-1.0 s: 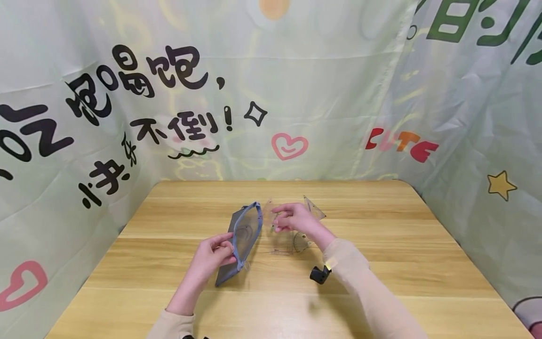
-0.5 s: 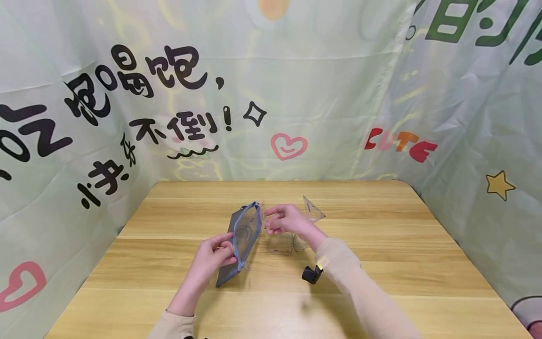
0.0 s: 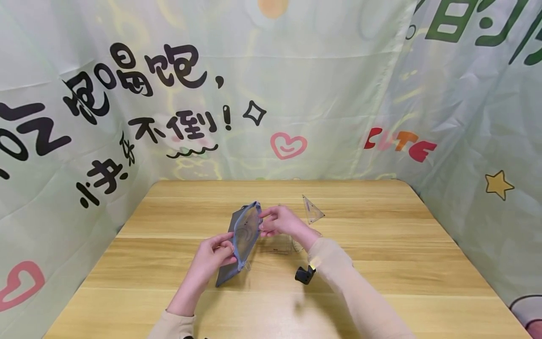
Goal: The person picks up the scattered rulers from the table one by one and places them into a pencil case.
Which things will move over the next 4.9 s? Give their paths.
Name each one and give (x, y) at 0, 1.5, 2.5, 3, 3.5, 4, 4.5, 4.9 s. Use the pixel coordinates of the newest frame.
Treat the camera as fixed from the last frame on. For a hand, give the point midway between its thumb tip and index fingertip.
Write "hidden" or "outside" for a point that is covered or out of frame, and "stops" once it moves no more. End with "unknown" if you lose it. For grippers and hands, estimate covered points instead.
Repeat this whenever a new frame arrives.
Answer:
right hand: (264, 223) (260, 224) (261, 222) (264, 222) (266, 221) (268, 219) (272, 217) (276, 215)

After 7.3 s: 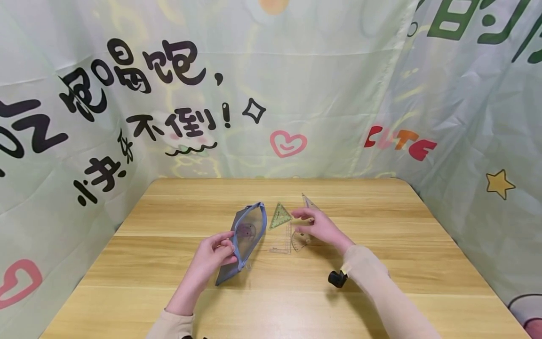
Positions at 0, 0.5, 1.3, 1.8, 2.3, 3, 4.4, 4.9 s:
right hand: (299, 222) (302, 226) (304, 233) (304, 235) (306, 236) stops

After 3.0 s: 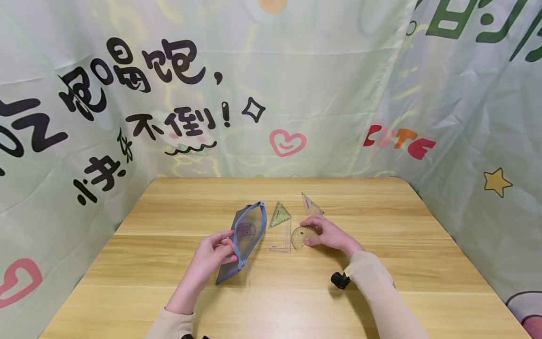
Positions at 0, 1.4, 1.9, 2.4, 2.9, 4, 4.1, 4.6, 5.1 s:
right hand: (308, 234) (308, 235) (308, 235) (308, 235) (308, 236) (309, 234) (310, 234) (315, 230) (317, 228)

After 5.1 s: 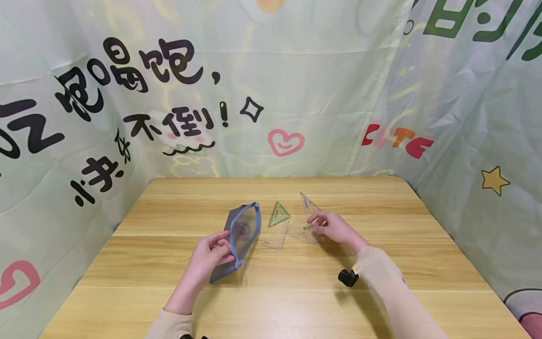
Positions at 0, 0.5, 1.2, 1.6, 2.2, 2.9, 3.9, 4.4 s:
clear protractor: (302, 232) (302, 229) (302, 227) (300, 225) (295, 223) (287, 220) (274, 217) (267, 217)
right hand: (316, 228) (316, 225) (315, 221) (312, 219) (307, 217) (301, 213) (286, 210) (279, 212)

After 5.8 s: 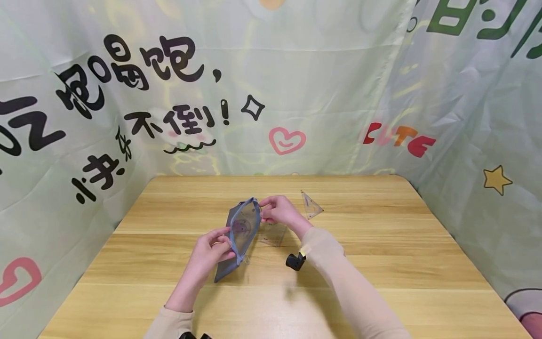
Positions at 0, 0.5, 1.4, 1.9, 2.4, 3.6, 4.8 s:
clear protractor: (252, 218) (249, 221) (246, 223) (242, 227) stops
right hand: (263, 211) (261, 212) (260, 213) (262, 212) (265, 210) (276, 206) (293, 202)

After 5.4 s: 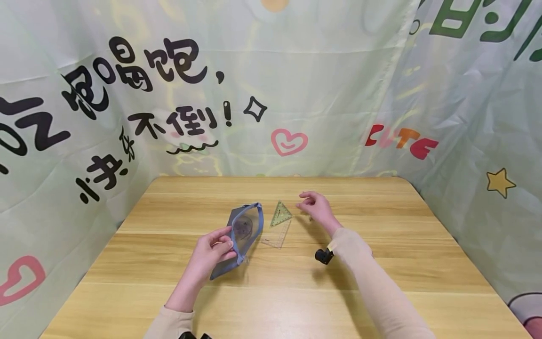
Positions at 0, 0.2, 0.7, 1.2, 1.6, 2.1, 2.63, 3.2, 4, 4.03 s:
right hand: (303, 201) (306, 200) (310, 199) (312, 200) (314, 201) (314, 204) (317, 209) stops

